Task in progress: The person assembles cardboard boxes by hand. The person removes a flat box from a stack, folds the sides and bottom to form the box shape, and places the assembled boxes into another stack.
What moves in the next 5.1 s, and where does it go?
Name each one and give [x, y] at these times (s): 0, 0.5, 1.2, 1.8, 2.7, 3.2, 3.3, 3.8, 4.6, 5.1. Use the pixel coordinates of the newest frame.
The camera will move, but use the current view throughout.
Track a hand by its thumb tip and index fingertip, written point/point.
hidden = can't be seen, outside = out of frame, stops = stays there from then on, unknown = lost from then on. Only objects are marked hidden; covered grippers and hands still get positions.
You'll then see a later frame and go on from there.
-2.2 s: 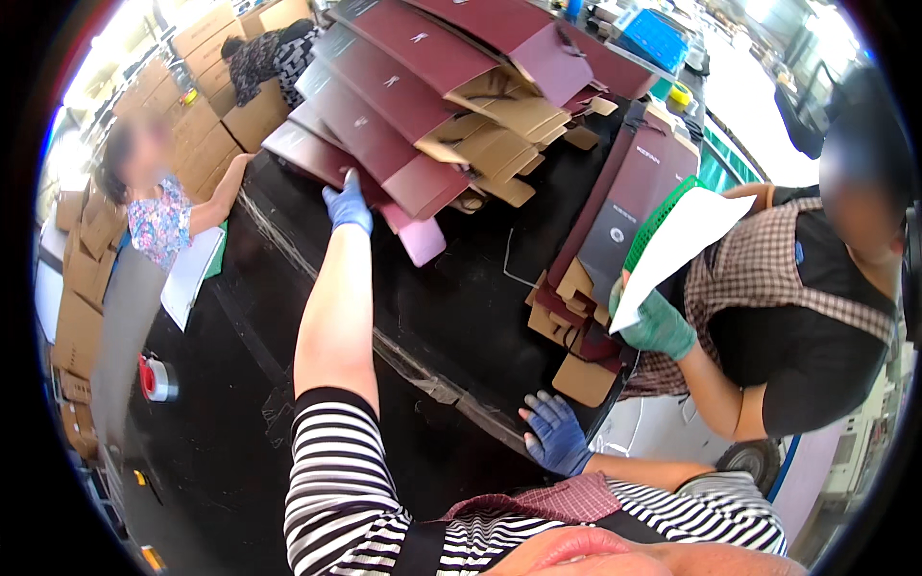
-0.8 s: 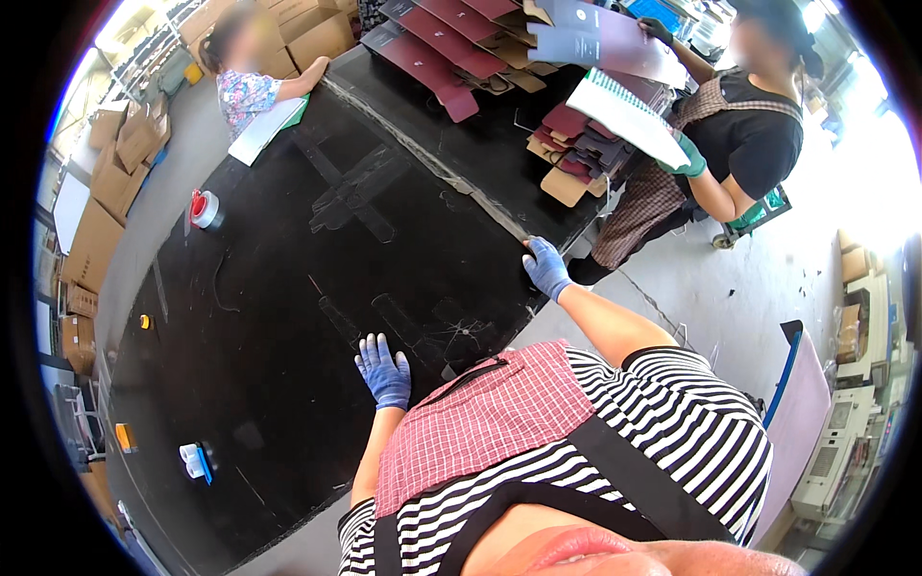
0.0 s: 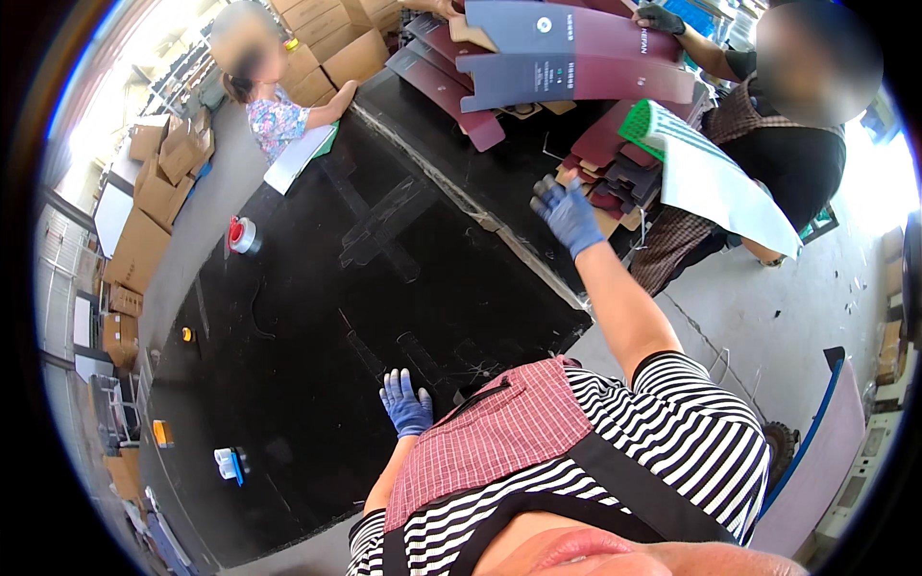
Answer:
maroon and navy cardboard box: [576, 58] [474, 114] [272, 428] hidden hidden hidden hidden hidden hidden hidden
left hand: [422, 390]/[403, 369] [424, 396]/[403, 374] [263, 362]/[268, 331] [258, 374]/[237, 347] [303, 414]/[243, 330] [362, 449]/[220, 354] [369, 453]/[221, 359] [379, 451]/[209, 389] [284, 542]/[166, 444] [315, 549]/[201, 474]
right hand: [573, 176]/[557, 169] [526, 122]/[525, 117] [454, 325]/[444, 325] [334, 349]/[351, 220] [332, 426]/[316, 272] [392, 440]/[317, 329] [374, 453]/[311, 320] [288, 510]/[259, 215] [313, 522]/[123, 443] [265, 567]/[66, 306]

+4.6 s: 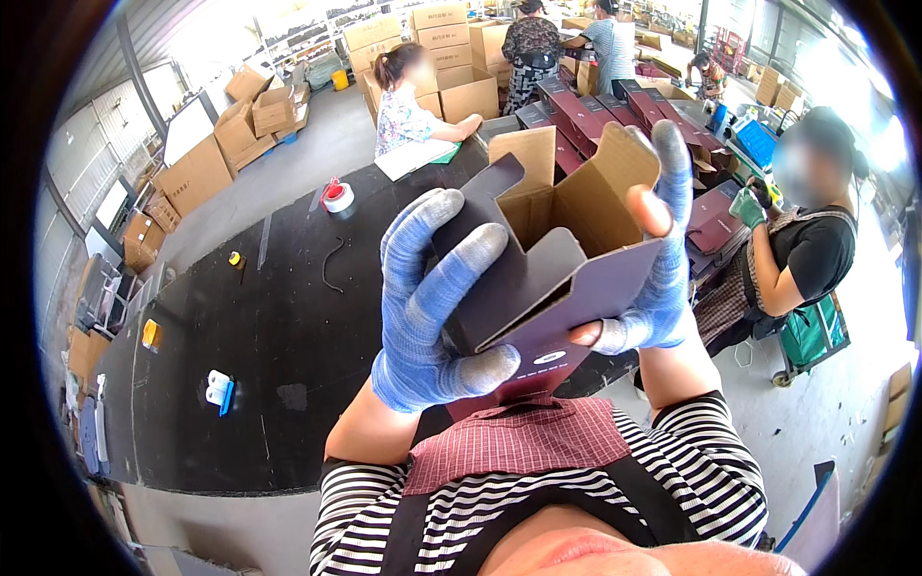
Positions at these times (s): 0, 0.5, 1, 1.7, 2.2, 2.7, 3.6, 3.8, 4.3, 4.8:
maroon and navy cardboard box: [545, 295] [557, 286] [558, 286] [585, 284] [592, 262] [581, 278] [591, 273] [592, 273] [575, 270] [584, 288]
left hand: [517, 351]/[489, 237] [541, 361]/[522, 262] [542, 371]/[490, 147] [582, 357]/[586, 268] [585, 327]/[592, 253] [593, 329]/[563, 242] [604, 337]/[583, 276] [603, 339]/[581, 277] [591, 343]/[564, 283] [600, 376]/[581, 312]
right hand: [566, 326]/[633, 186] [628, 280]/[668, 148] [618, 261]/[633, 117] [628, 225]/[604, 126] [637, 148]/[572, 168] [583, 215]/[577, 212] [594, 231]/[584, 216] [593, 229]/[563, 192] [613, 263]/[583, 197] [599, 261]/[592, 225]

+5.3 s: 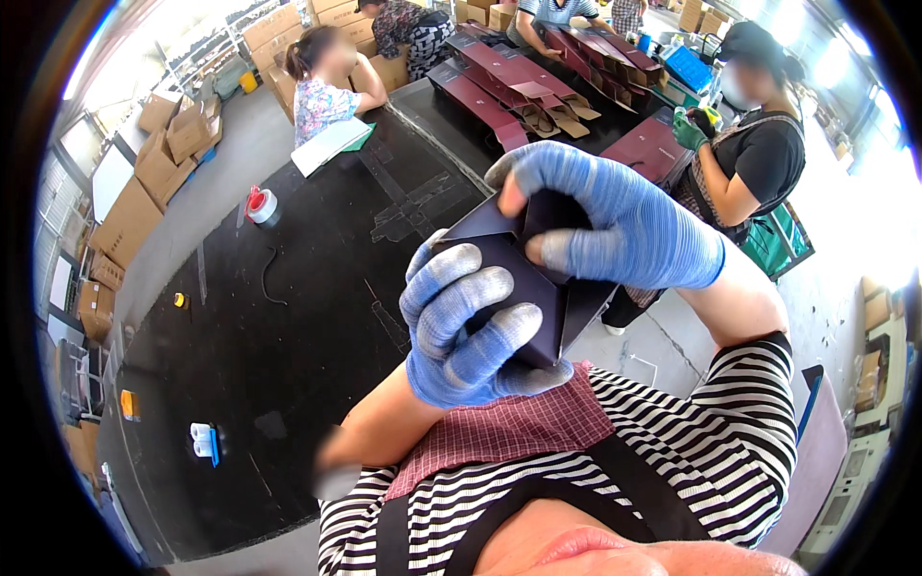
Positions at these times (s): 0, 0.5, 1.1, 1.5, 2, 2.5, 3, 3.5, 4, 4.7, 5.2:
maroon and navy cardboard box: [536, 285] [546, 276] [503, 253] [481, 213] [410, 213] [399, 227] [449, 214] [477, 102] [452, 105] stops
left hand: [568, 371]/[534, 318] [565, 371]/[531, 309] [498, 324]/[420, 241] [466, 306]/[428, 261] [400, 244]/[367, 234] [415, 318]/[398, 301] [467, 317]/[449, 283] [469, 284]/[454, 259] [420, 379]/[408, 360] [422, 377]/[408, 356] [422, 373]/[408, 352]
right hand: [541, 248]/[516, 206] [533, 223]/[494, 190] [522, 281]/[515, 183] [544, 175]/[541, 165] [579, 270]/[579, 267] [512, 296]/[510, 285] [486, 293]/[482, 288] [501, 167]/[504, 160] [575, 152]/[554, 144] [732, 390]/[719, 393] [734, 423]/[727, 422]

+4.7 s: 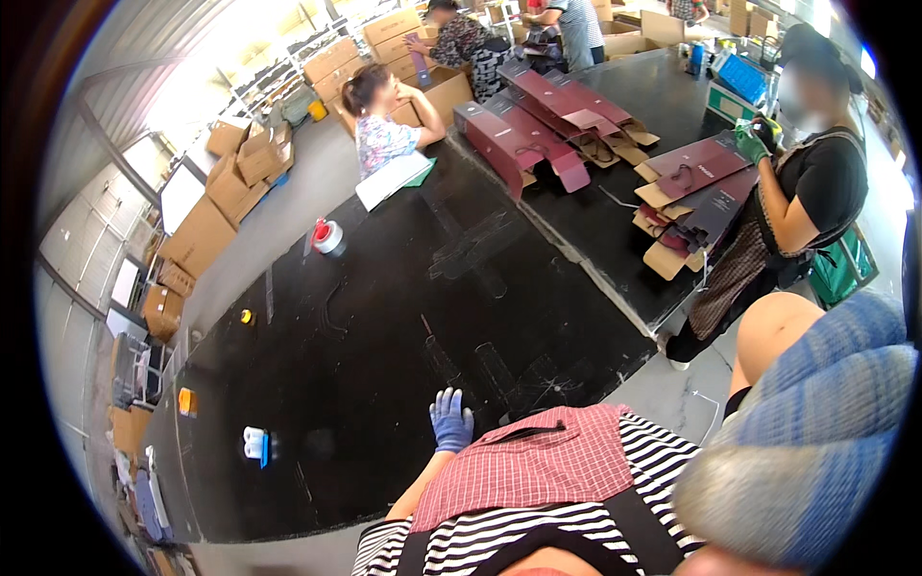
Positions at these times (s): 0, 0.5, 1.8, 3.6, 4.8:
maroon and navy cardboard box: [702, 164] [702, 164] [702, 164] [702, 164] [558, 324]
left hand: [469, 411]/[458, 390] [470, 407]/[458, 387] [448, 461]/[430, 444] [432, 454]/[412, 444] [510, 335]/[496, 311]
right hand: [687, 509]/[668, 511] [692, 535]/[682, 534] [601, 349]/[607, 327] [597, 354]/[600, 332] [631, 330]/[625, 332]

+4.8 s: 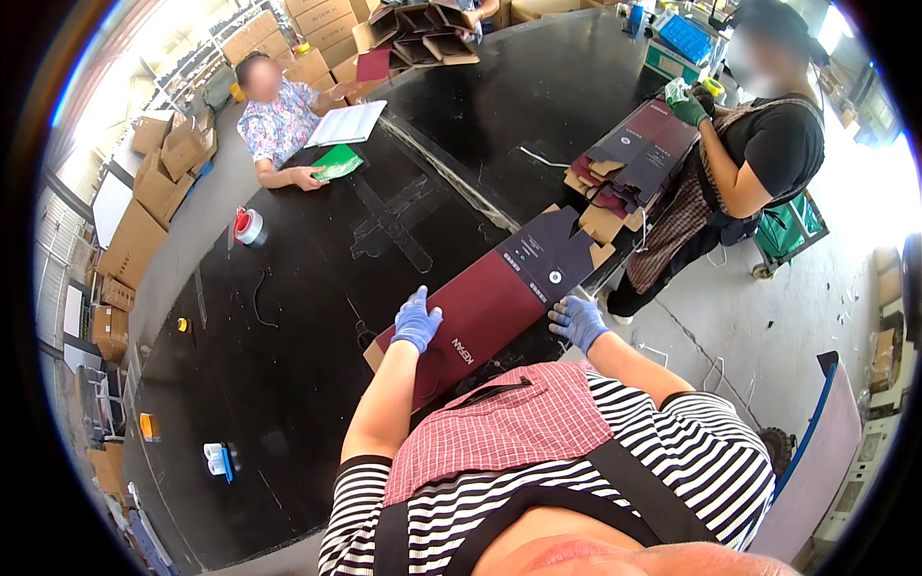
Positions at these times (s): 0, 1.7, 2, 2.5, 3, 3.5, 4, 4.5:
maroon and navy cardboard box: [483, 305] [425, 218] [448, 221] [434, 271] [443, 280] [465, 288] [464, 280] [471, 288]
left hand: [440, 310]/[423, 286] [434, 276]/[346, 193] [482, 295]/[355, 244] [391, 355]/[343, 228] [391, 378]/[259, 214] [455, 411]/[331, 259] [451, 410]/[356, 274] [460, 416]/[368, 297]
right hand: [567, 295]/[561, 298] [492, 208]/[408, 144] [505, 230]/[432, 169] [496, 260]/[426, 217] [580, 318]/[456, 92] [503, 256]/[441, 180] [555, 390]/[438, 160] [525, 362]/[471, 162]

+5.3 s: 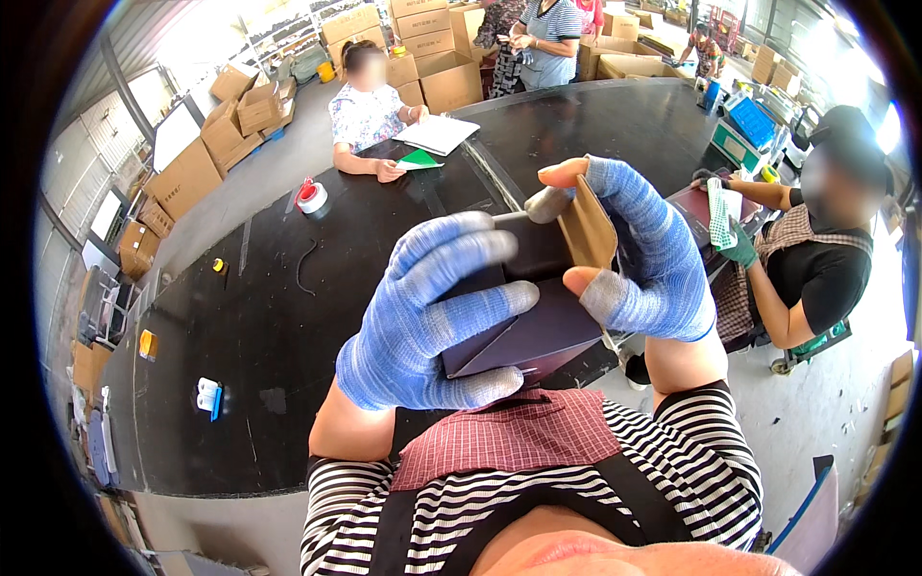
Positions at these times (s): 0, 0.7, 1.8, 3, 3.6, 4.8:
maroon and navy cardboard box: [533, 310] [540, 315] [619, 293] [619, 287] [607, 279] [501, 282]
left hand: [513, 374]/[530, 293] [543, 367]/[548, 295] [619, 348]/[614, 253] [627, 350]/[619, 257] [613, 344]/[594, 247] [499, 361]/[459, 287]
right hand: [568, 288]/[555, 179] [573, 304]/[542, 224] [643, 256]/[646, 234] [646, 239]/[637, 226] [635, 236]/[614, 218] [553, 300]/[565, 201]

